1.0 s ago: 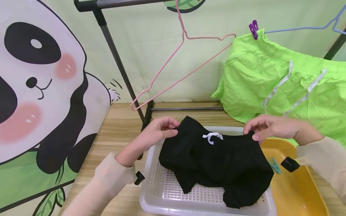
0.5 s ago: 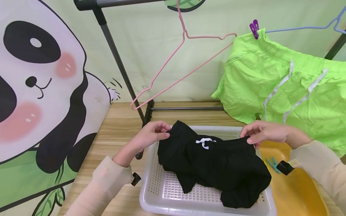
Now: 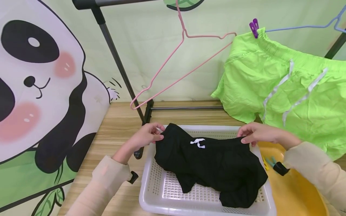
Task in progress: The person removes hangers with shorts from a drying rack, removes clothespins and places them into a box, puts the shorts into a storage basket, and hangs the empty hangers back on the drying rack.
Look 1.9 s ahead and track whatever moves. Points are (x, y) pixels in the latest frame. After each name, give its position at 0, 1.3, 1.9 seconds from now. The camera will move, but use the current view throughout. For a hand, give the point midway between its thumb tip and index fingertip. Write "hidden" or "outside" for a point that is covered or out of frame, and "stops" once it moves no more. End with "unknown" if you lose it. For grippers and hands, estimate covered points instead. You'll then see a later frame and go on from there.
right hand: (232, 139) (225, 138) (236, 123)

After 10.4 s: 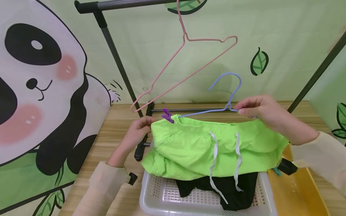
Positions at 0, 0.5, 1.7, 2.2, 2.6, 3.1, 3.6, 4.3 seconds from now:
neon green shorts: (215, 149) (212, 152) (209, 156) stops
blue wire hanger: (228, 108) (221, 115) (213, 118) (213, 118) (212, 117) (210, 118) (208, 118) (205, 117)
purple clothespin: (168, 116) (167, 124) (165, 131) (165, 131) (164, 131) (164, 130) (162, 130) (160, 130)
yellow clothespin: hidden hidden (254, 136) (255, 129) (255, 129) (255, 129) (255, 129) (247, 128)
left hand: (154, 124) (158, 128) (163, 135) (161, 136) (161, 136) (161, 135) (160, 134) (157, 134)
right hand: (230, 110) (222, 116) (217, 118) (228, 112) (240, 107) (244, 111) (242, 117) (240, 122)

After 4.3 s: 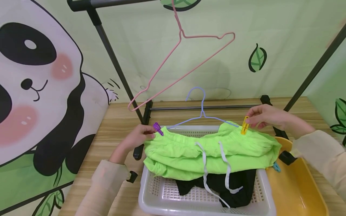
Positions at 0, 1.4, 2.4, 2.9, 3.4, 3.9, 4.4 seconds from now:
yellow clothespin: (245, 125) (246, 124) (252, 117) (254, 117) (266, 114) (270, 119) (273, 125)
right hand: (238, 120) (242, 117) (249, 111) (250, 112) (262, 109) (262, 112) (263, 117)

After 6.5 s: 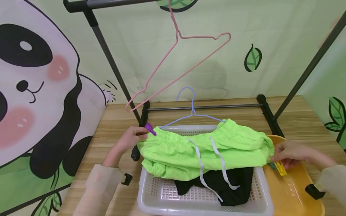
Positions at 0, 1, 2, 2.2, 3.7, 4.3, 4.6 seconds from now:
yellow clothespin: (281, 168) (275, 180) (271, 182) stops
right hand: (264, 155) (260, 167) (258, 170) (258, 170) (262, 147) (247, 137) (240, 136)

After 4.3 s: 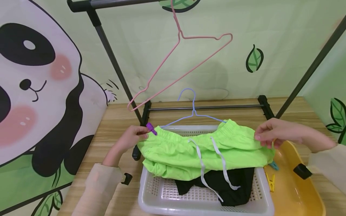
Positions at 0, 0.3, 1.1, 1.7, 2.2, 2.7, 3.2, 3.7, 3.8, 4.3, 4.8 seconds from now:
blue wire hanger: (194, 114) (194, 114) (195, 113) (196, 113) (196, 112) (197, 101) (199, 97) (198, 99) (198, 101) (198, 108) (198, 111)
right hand: (248, 138) (241, 137) (225, 136) (210, 132) (196, 128) (185, 122) (175, 118) (164, 115) (160, 117) (153, 121) (149, 124)

